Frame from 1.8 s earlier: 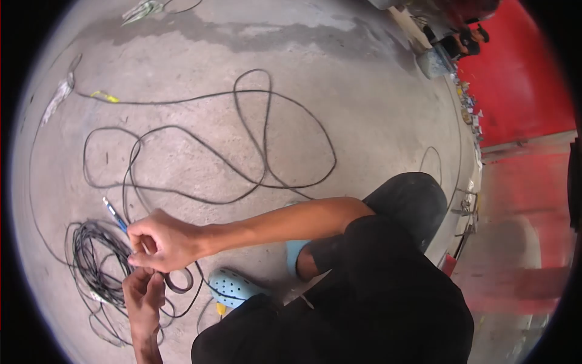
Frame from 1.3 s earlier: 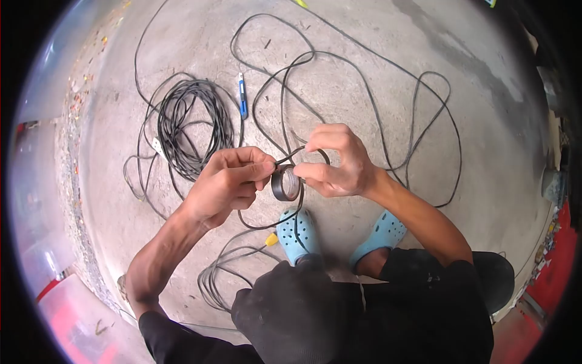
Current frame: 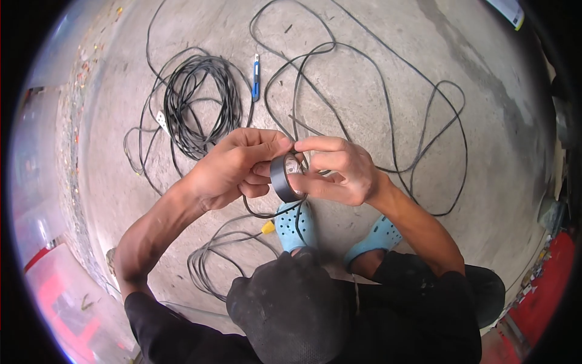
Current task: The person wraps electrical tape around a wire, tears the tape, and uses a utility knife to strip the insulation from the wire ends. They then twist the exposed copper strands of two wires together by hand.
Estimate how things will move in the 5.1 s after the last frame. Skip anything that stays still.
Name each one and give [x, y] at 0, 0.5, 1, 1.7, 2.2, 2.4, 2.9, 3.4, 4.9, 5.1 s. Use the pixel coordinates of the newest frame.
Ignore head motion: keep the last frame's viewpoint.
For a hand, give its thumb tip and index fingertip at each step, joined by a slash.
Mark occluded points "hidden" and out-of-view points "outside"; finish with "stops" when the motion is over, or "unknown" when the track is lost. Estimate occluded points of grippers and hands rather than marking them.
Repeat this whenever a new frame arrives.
black electrical tape roll: [288, 177] [303, 139] [302, 124] [306, 118] [300, 126] [295, 131] [294, 172] [292, 172] [297, 130] [297, 132]
long black extension cable: [293, 148] [287, 163] [290, 155] [296, 158] [299, 155] [305, 157] [287, 144] [289, 145] [300, 165] [304, 167]
left hand: [285, 137]/[292, 159] [283, 156]/[278, 169] [289, 152]/[286, 177] [278, 174]/[283, 162] [282, 161]/[285, 143] [275, 163]/[299, 140] [281, 146]/[283, 150] [280, 142]/[281, 158] [286, 175]/[286, 162] [282, 172]/[286, 162]
right hand: [300, 181]/[290, 180] [291, 171]/[303, 155] [292, 152]/[307, 146] [301, 134]/[309, 146] [295, 133]/[296, 152] [292, 131]/[297, 153] [309, 148]/[306, 136] [300, 170]/[289, 166] [293, 143]/[302, 162] [292, 144]/[297, 164]

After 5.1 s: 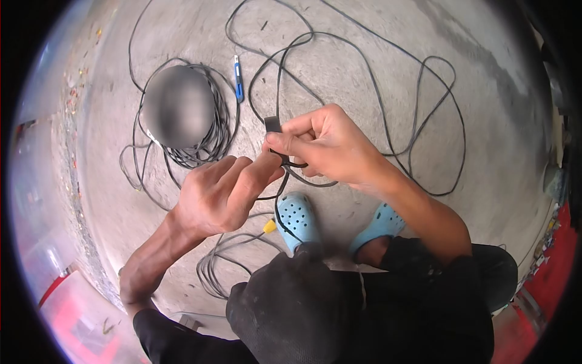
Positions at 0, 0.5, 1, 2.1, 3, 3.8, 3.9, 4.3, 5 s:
black electrical tape roll: [273, 128] [286, 184] [279, 177] [282, 183] [293, 103] [282, 119] [280, 124] [294, 109] [293, 115]
long black extension cable: [286, 163] [280, 153] [267, 143] [275, 150] [281, 149] [274, 150] [278, 156] [287, 153] [288, 150]
left hand: [265, 170]/[265, 160] [276, 158]/[277, 160] [253, 140]/[259, 150] [263, 142]/[275, 158] [276, 145]/[276, 159] [272, 152]/[273, 165] [275, 158]/[274, 176] [287, 157]/[285, 177] [269, 155]/[270, 144]
right hand: [269, 140]/[278, 161] [279, 134]/[280, 131] [298, 155]/[283, 163] [296, 168]/[284, 170] [275, 132]/[282, 124] [275, 151]/[264, 144] [278, 151]/[262, 136] [277, 136]/[269, 127] [276, 123]/[281, 131]

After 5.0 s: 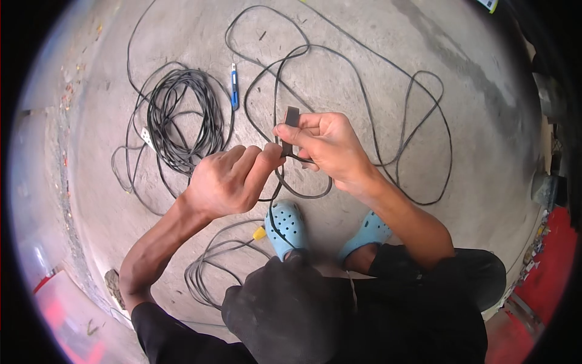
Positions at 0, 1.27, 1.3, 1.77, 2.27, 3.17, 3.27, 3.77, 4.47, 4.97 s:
black electrical tape roll: [291, 123] [279, 129] [282, 126] [287, 163] [290, 160] [280, 144] [282, 149] [285, 154] [278, 172] [294, 113]
long black extension cable: [286, 155] [265, 140] [265, 140] [262, 151] [274, 146] [276, 144] [272, 141] [271, 138] [281, 145] [284, 151]
left hand: [267, 159]/[269, 148] [247, 142]/[254, 152] [247, 144]/[252, 153] [224, 130]/[218, 145] [225, 130]/[222, 137] [270, 148]/[275, 150] [266, 143]/[274, 145] [260, 137]/[272, 142] [266, 144]/[279, 153] [275, 144]/[286, 161]
right hand: [276, 129]/[279, 137] [289, 137]/[294, 131] [289, 139]/[294, 134] [293, 154]/[299, 157] [298, 148]/[303, 150] [304, 126]/[301, 115] [307, 139]/[300, 133] [304, 150]/[294, 156] [296, 161]/[290, 168] [290, 132]/[300, 126]

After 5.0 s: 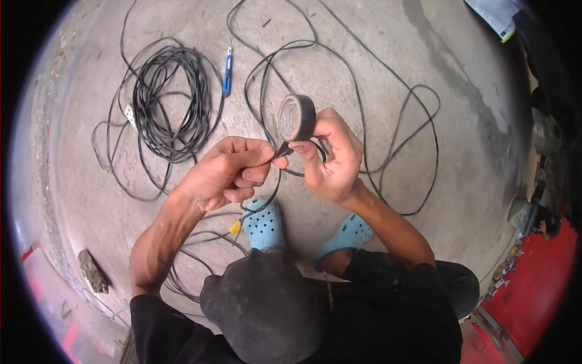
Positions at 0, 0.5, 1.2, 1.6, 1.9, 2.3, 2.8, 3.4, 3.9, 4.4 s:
black electrical tape roll: [296, 118] [259, 117] [300, 130] [299, 115] [309, 107] [303, 111] [287, 123] [267, 164] [270, 167] [264, 163]
long black extension cable: [277, 156] [272, 153] [276, 156] [282, 160] [283, 162] [298, 167] [302, 171] [266, 145] [267, 149] [257, 156]
left hand: [269, 147]/[279, 166] [264, 150]/[273, 163] [272, 152]/[278, 174] [277, 155]/[282, 179] [276, 167]/[276, 177] [278, 175]/[265, 155] [280, 177]/[275, 159] [260, 151]/[262, 155] [259, 148]/[263, 156] [255, 148]/[263, 161]
right hand: [289, 139]/[300, 133] [271, 156]/[267, 129] [280, 146]/[288, 149] [283, 137]/[285, 133] [285, 125]/[289, 121] [295, 123]/[297, 116] [292, 129]/[301, 134] [278, 146]/[277, 138] [284, 147]/[285, 142] [286, 146]/[284, 140]

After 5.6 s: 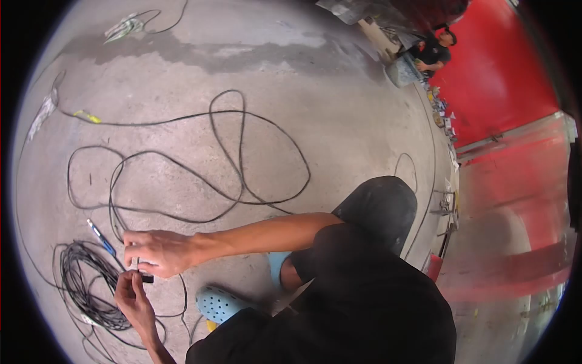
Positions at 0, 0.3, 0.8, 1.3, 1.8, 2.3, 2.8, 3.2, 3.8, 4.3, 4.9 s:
black electrical tape roll: [145, 278] [147, 267] [150, 250] [141, 231] [134, 229] [132, 240] [130, 247] [133, 251] [125, 227] [130, 224] [126, 239]
long black extension cable: [130, 268] [134, 268] [154, 261] [159, 249] [152, 249] [151, 256] [147, 276] [145, 278] [163, 268] [160, 265] [173, 267]
blue utility knife: [102, 238] [102, 238] [102, 238] [102, 238] [88, 235] [151, 274] [152, 275] [150, 282] [130, 294] [128, 305] [128, 305]
left hand: [133, 273]/[138, 277] [137, 273]/[137, 273] [154, 266]/[143, 260] [105, 247]/[104, 247] [91, 239]/[93, 241] [153, 288]/[148, 278] [157, 285]/[154, 285] [156, 290]/[155, 291] [136, 300]/[133, 300] [168, 268]/[160, 269] [175, 270]/[179, 268]
right hand: [144, 269]/[137, 263] [140, 264]/[136, 259] [142, 246]/[164, 250] [138, 239]/[147, 235] [136, 233]/[139, 237] [133, 246]/[134, 245] [137, 260]/[130, 255] [138, 265]/[141, 257] [127, 233]/[130, 234] [127, 223]/[132, 230] [123, 241]/[129, 246]

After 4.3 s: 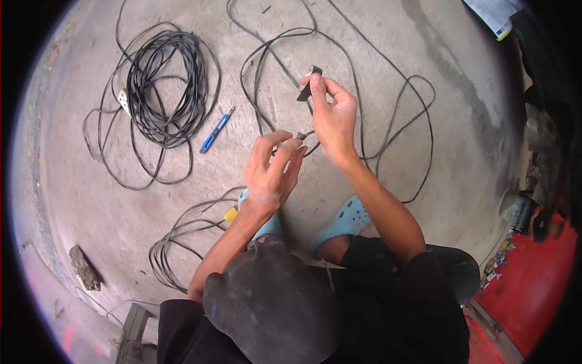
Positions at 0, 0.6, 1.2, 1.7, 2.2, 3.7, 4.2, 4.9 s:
black electrical tape roll: [313, 79] [302, 84] [288, 91] [288, 111] [297, 102] [322, 94] [315, 89] [317, 92]
long black extension cable: [300, 138] [310, 154] [310, 172] [312, 197] [311, 189] [225, 125] [229, 118] [251, 118]
left hand: [298, 148]/[298, 142] [309, 159]/[312, 161] [307, 163]/[320, 170] [309, 199]/[315, 196] [306, 194]/[318, 177] [217, 132]/[223, 132] [227, 124]/[228, 124] [247, 123]/[250, 126]
right hand: [315, 75]/[303, 84] [302, 82]/[292, 91] [298, 90]/[282, 101] [303, 126]/[275, 135] [321, 113]/[291, 137] [320, 102]/[324, 102] [313, 100]/[317, 98] [315, 101]/[318, 97]

